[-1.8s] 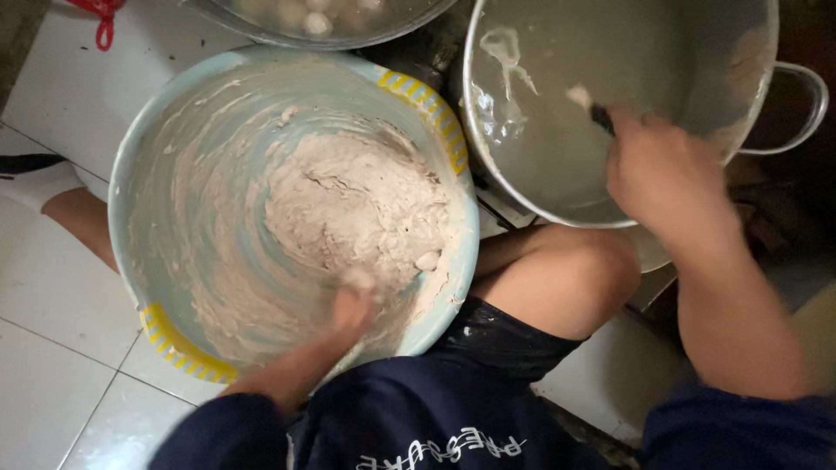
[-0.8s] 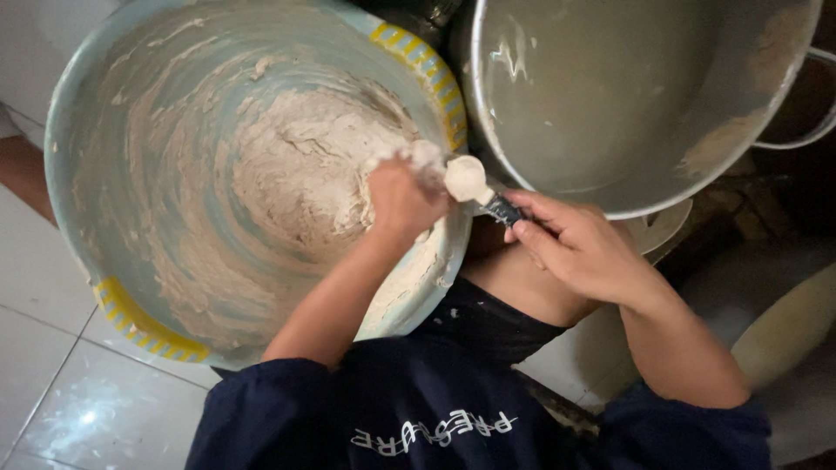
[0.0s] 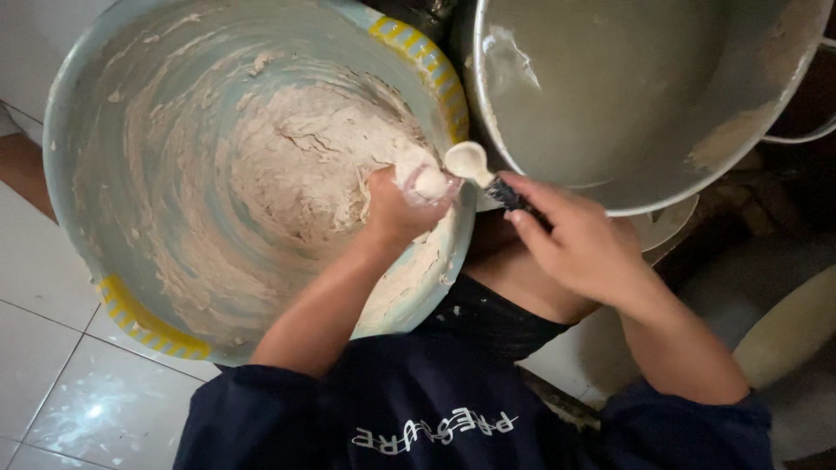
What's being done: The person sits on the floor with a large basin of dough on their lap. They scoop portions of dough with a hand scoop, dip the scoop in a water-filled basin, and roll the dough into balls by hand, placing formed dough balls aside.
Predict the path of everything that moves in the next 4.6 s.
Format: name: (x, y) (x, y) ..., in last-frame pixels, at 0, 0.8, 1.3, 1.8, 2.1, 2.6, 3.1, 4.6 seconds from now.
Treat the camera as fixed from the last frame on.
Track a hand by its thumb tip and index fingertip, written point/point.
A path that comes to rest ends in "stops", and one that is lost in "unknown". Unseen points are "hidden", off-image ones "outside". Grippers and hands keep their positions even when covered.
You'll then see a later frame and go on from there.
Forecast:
small scoop with black handle: (487, 180) (569, 110) (483, 196) (564, 135) (500, 187) (552, 136) (488, 193) (482, 197)
left hand: (455, 182)/(439, 172) (443, 153)/(424, 144) (473, 186)/(462, 170) (441, 165)/(427, 151) (473, 180)/(464, 168) (437, 174)/(415, 159) (464, 187)/(450, 176) (465, 187)/(455, 174)
right hand: (516, 218)/(506, 175) (589, 140)/(591, 99) (515, 227)/(500, 188) (584, 167)/(583, 125) (532, 226)/(520, 177) (574, 187)/(570, 141) (519, 225)/(511, 183) (510, 229)/(500, 189)

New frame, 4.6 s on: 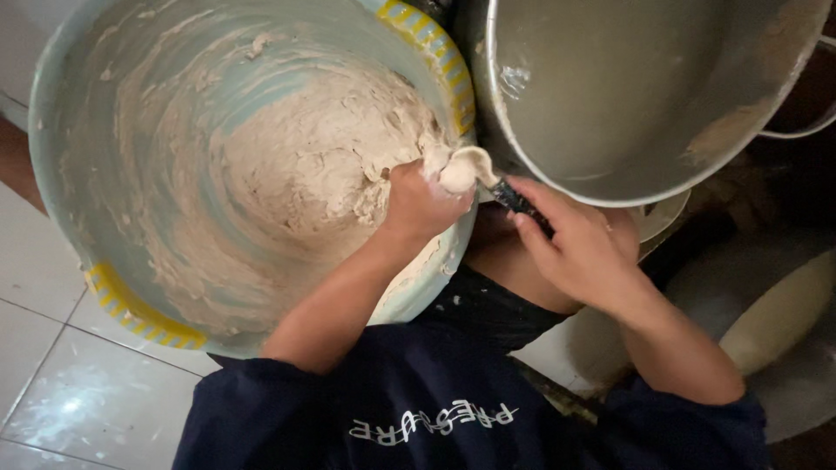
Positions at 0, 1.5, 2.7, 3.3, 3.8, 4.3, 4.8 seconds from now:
small scoop with black handle: (494, 185) (551, 126) (489, 181) (564, 133) (500, 174) (567, 127) (486, 186)
mass of pale dough: (320, 153) (350, 162) (339, 146) stops
left hand: (473, 176)/(463, 163) (261, 155)/(234, 164) (463, 177)/(449, 163) (453, 150)/(446, 148) (445, 167)/(425, 152) (456, 156)/(447, 143) (449, 172)/(418, 153)
right hand: (521, 218)/(512, 177) (580, 162)/(562, 128) (526, 211)/(505, 181) (582, 174)/(577, 139) (536, 208)/(513, 172) (584, 175)/(578, 136) (518, 222)/(496, 192)

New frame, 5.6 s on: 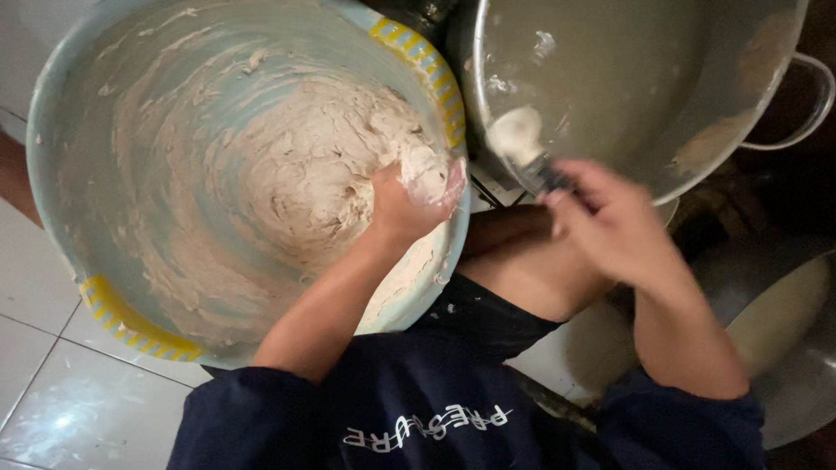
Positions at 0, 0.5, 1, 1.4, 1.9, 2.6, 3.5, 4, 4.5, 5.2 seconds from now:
small scoop with black handle: (532, 158) (471, 199) (541, 108) (585, 78) (473, 197) (509, 182) (547, 107) (569, 113) (470, 199) (542, 141)
mass of pale dough: (327, 159) (327, 161) (347, 165) (333, 157) (331, 154) (330, 155) (346, 168) (326, 155) stops
left hand: (459, 172)/(450, 166) (439, 200)/(433, 186) (325, 180)/(311, 150) (447, 153)/(431, 147) (455, 187)/(446, 169) (453, 179)/(431, 173) (347, 218)/(347, 216) (442, 170)/(436, 154) (454, 189)/(441, 177) (447, 164)/(434, 160)
right hand: (551, 198)/(540, 165) (501, 228)/(484, 195) (556, 150)/(551, 111) (592, 124)/(612, 97) (505, 227)/(488, 193) (543, 217)/(536, 185) (567, 146)/(567, 104) (584, 160)/(586, 134) (505, 231)/(486, 196) (565, 186)/(563, 147)

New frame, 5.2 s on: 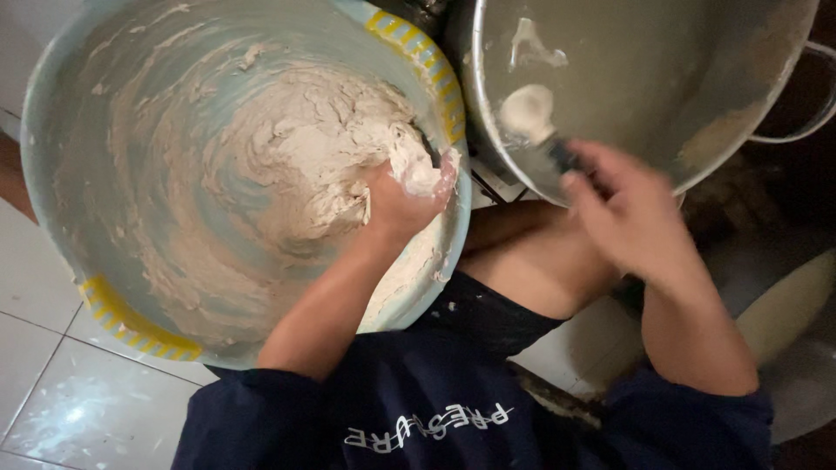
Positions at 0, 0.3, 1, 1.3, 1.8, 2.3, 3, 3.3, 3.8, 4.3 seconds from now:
small scoop with black handle: (545, 136) (475, 192) (560, 122) (477, 185) (533, 125) (520, 159) (516, 151) (557, 94) (583, 105) (468, 196)
mass of pale dough: (323, 150) (323, 150) (316, 155) (321, 152) (333, 155) (321, 153) (339, 156) (340, 156) (323, 155) (321, 150)
left hand: (447, 160)/(434, 156) (463, 182)/(453, 169) (445, 155)/(432, 149) (463, 183)/(451, 167) (414, 153)/(359, 133) (464, 158)/(450, 160) (274, 125)/(256, 122) (323, 230)/(310, 240) (432, 167)/(424, 150) (456, 185)/(437, 173)
right hand: (568, 182)/(566, 142) (502, 226)/(489, 182) (579, 170)/(582, 130) (505, 223)/(494, 179) (557, 172)/(545, 130) (548, 206)/(540, 165) (543, 194)/(529, 149) (578, 134)/(582, 88) (584, 154)/(592, 127) (497, 230)/(483, 190)

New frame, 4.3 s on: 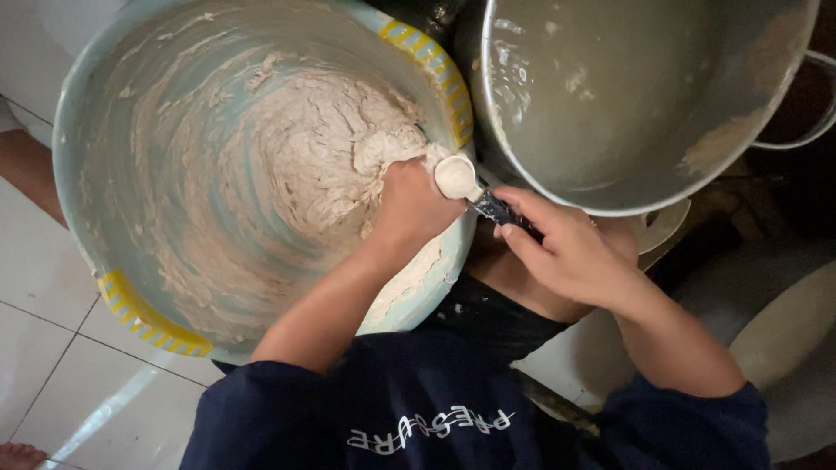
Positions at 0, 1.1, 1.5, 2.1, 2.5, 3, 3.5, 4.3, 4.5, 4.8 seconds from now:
small scoop with black handle: (477, 196) (481, 203) (544, 148) (497, 184) (520, 162) (603, 88) (487, 194) (501, 192) (486, 205) (524, 170)
left hand: (464, 188)/(446, 176) (468, 193)/(465, 171) (435, 179)/(418, 158) (476, 179)/(468, 169) (405, 119)/(346, 106) (444, 146)/(440, 138) (472, 184)/(462, 173) (474, 187)/(456, 175) (474, 193)/(466, 179) (326, 137)/(289, 144)
right hand: (505, 229)/(491, 190) (510, 235)/(495, 196) (568, 196)/(559, 153) (528, 222)/(520, 178) (548, 203)/(531, 168) (609, 129)/(625, 96) (513, 225)/(501, 184) (534, 235)/(525, 190) (511, 239)/(499, 197) (554, 203)/(537, 166)

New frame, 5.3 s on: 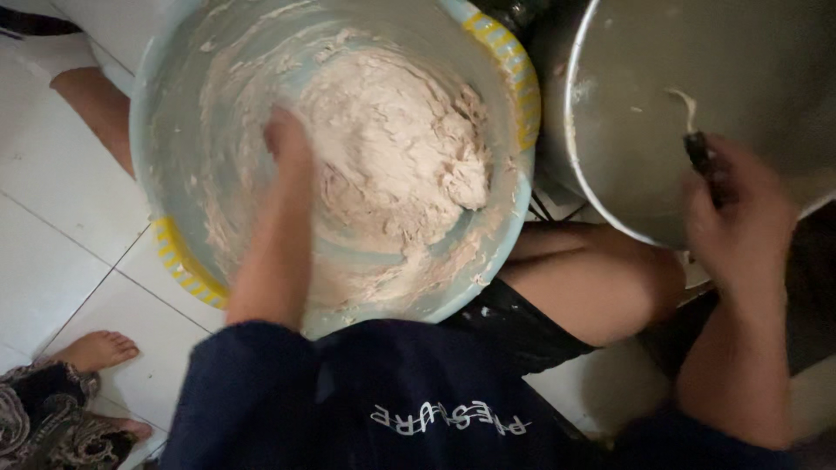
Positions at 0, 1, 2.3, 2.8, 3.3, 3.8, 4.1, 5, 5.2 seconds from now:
small scoop with black handle: (692, 129) (699, 158) (529, 219) (631, 163) (542, 218) (619, 137) (667, 135) (617, 162) (622, 170)
mass of pale dough: (392, 144) (384, 150) (379, 143) (374, 143) (382, 141) (384, 152) (381, 144) (373, 141) (374, 143)
left hand: (305, 90)/(285, 106) (305, 126)/(294, 123) (510, 203)/(502, 183) (492, 172)/(481, 166) (520, 206)/(514, 187) (442, 152)/(400, 135) (516, 178)/(510, 167) (489, 169)/(472, 154) (507, 178)/(496, 177)
right hand: (694, 179)/(712, 144) (696, 207)/(715, 171) (551, 257)/(546, 214) (643, 201)/(652, 161) (562, 255)/(556, 214) (633, 182)/(637, 142) (657, 186)/(663, 157) (641, 204)/(645, 161) (637, 211)/(640, 174)

